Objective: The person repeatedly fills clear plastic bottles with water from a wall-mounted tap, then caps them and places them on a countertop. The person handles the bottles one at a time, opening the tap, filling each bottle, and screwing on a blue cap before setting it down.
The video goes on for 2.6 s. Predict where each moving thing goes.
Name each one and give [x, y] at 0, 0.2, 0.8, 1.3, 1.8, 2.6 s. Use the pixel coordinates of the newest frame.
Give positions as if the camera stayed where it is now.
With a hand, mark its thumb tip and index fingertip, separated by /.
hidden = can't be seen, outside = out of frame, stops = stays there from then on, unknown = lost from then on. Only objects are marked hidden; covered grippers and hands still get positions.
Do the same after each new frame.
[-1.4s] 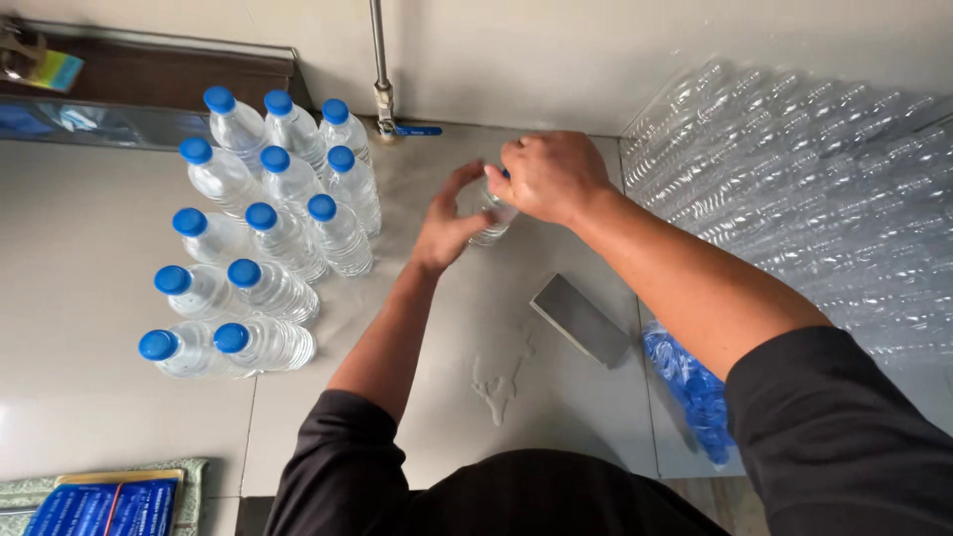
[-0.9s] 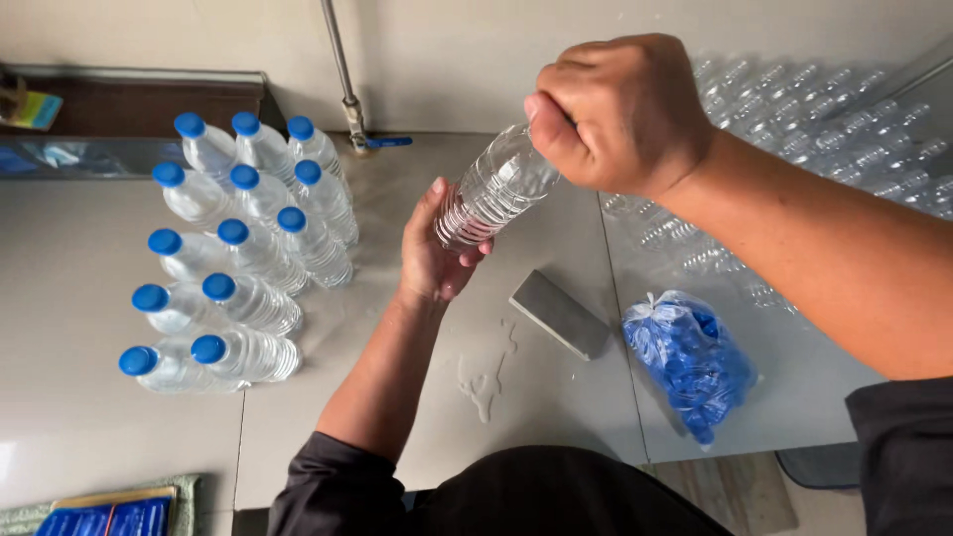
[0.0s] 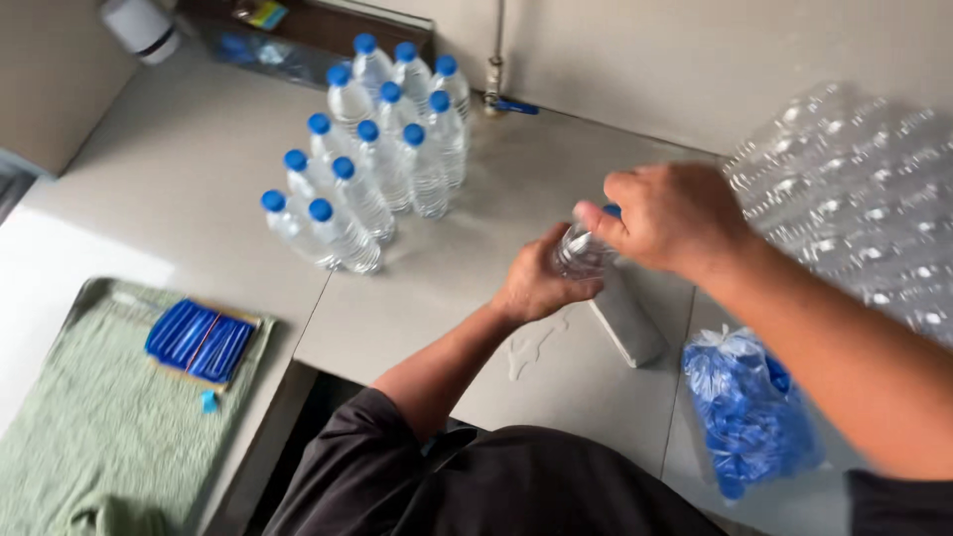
clear plastic water bottle with blue cap: [585, 249] [447, 226] [414, 199] [425, 200] stops
gray rectangular sponge: [627, 323] [627, 323] [613, 304] [559, 317] [638, 224] [501, 185]
left hand: [605, 294]/[585, 238] [484, 231]/[440, 218] [446, 221]/[396, 214] [444, 257]/[402, 241] [454, 264]/[441, 261] [530, 217]/[519, 219]
right hand: [581, 207]/[638, 207] [598, 277]/[625, 263] [608, 330]/[627, 298] [568, 343]/[566, 296] [641, 236]/[638, 207] [508, 201]/[505, 186]

